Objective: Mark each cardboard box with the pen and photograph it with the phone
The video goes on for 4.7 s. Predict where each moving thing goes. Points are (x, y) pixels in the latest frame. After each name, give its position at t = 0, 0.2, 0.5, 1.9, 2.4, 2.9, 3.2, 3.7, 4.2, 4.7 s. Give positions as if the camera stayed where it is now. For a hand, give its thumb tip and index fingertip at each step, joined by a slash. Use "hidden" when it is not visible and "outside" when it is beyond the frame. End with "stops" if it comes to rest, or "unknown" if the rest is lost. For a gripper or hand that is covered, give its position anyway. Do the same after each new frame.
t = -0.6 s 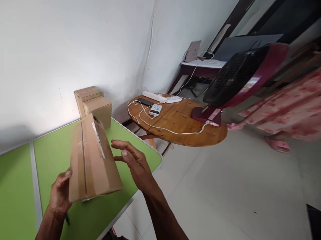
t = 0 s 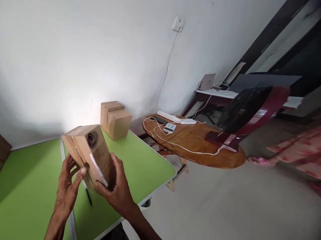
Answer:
long cardboard box with white label: (90, 157) (70, 166) (71, 199) (51, 204) (43, 207) (61, 205) (68, 208) (68, 208) (68, 208) (45, 203)
black and silver pen: (88, 195) (88, 195) (88, 195) (88, 195) (83, 181) (84, 185) (78, 185) (81, 186) (83, 171) (88, 178)
left hand: (85, 165)/(77, 153) (84, 182)/(63, 157) (66, 202)/(62, 176) unknown
right hand: (98, 181)/(109, 152) (81, 195)/(94, 170) (74, 195)/(83, 162) (34, 192)/(51, 172) (83, 188)/(83, 187) (89, 177)/(88, 180) (74, 186)/(69, 181) (69, 187)/(68, 188) (75, 169)/(74, 168) (87, 184)/(90, 187)

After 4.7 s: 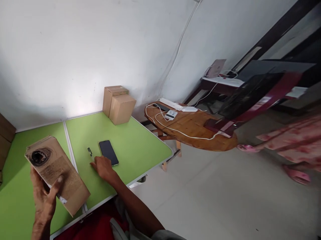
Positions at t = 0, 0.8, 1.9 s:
long cardboard box with white label: (58, 175) (67, 172) (80, 151)
black and silver pen: (92, 157) (92, 165) hidden
smartphone: (109, 153) (106, 152) (62, 180)
left hand: (61, 172)/(40, 157) (71, 170)/(48, 154) (64, 186)/(49, 156)
right hand: (92, 162)/(95, 165) (104, 161)/(108, 156) (77, 187)/(68, 178)

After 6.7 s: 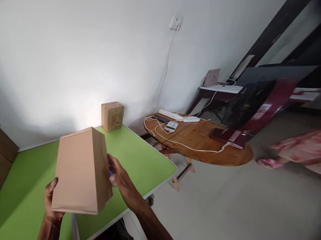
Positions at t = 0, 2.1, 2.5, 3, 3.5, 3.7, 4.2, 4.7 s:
plain cardboard box: (82, 171) (60, 179) (57, 191) (63, 194) (69, 193) (70, 189) (69, 183) (68, 176)
left hand: (58, 182)/(58, 184) (68, 203)/(26, 194) (38, 201)/(29, 206) (51, 204)/(47, 192) (54, 176)/(52, 166) (56, 174)/(54, 165) (61, 172)/(55, 158) (60, 173)/(51, 158)
right hand: (110, 174)/(101, 152) (67, 175)/(71, 154) (72, 177)/(62, 161) (53, 170)/(59, 164) (58, 170)/(71, 157) (59, 169)/(71, 160) (57, 165)/(71, 154) (96, 160)/(93, 164)

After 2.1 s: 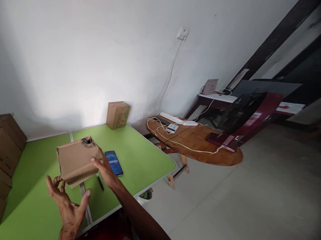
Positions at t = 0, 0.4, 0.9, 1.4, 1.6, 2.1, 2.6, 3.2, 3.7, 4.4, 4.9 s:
plain cardboard box: (80, 162) (77, 172) (81, 176) (87, 175) (88, 172) (85, 167) (83, 161) (80, 163) (82, 165) (82, 168) (85, 166)
black and silver pen: (100, 181) (100, 181) (100, 181) (100, 181) (100, 181) (100, 181) (100, 181) (105, 161) (116, 157) (90, 154) (100, 143)
left hand: (85, 184)/(47, 174) (61, 179)/(50, 184) (72, 183)/(63, 175) (75, 159)/(69, 152) (77, 157)/(71, 151) (79, 156)/(71, 145) (77, 158)/(67, 145) (75, 160)/(64, 148) (76, 161)/(66, 149) stops
right hand: (88, 158)/(87, 142) (91, 161)/(80, 147) (75, 153)/(76, 149) (77, 154)/(86, 145) (77, 154)/(87, 147) (75, 151)/(85, 142) (107, 150)/(103, 154) (102, 168)/(106, 170) (113, 157)/(112, 161) (75, 162)/(75, 161) (84, 146)/(86, 148)

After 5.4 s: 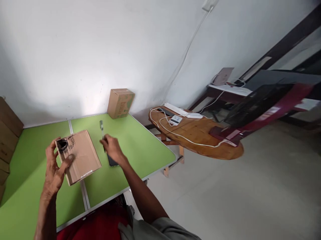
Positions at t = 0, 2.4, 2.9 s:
plain cardboard box: (79, 157) (89, 154) (80, 157)
black and silver pen: (103, 135) (105, 163) (105, 163)
smartphone: (112, 157) (75, 169) (120, 150)
left hand: (71, 153)/(60, 140) (66, 163)/(63, 147) (71, 153)/(61, 139)
right hand: (102, 139)/(102, 143) (81, 184)/(70, 170) (115, 151)/(119, 154)

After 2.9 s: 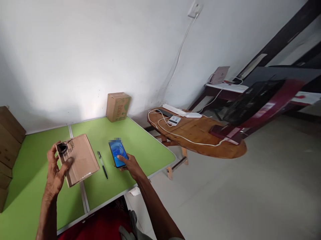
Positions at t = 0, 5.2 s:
plain cardboard box: (79, 160) outside
cardboard box with green coconut print: (118, 107) (67, 162)
left hand: (70, 156)/(60, 144) (59, 176)/(39, 151)
right hand: (113, 154)/(118, 156) (94, 142)/(82, 135)

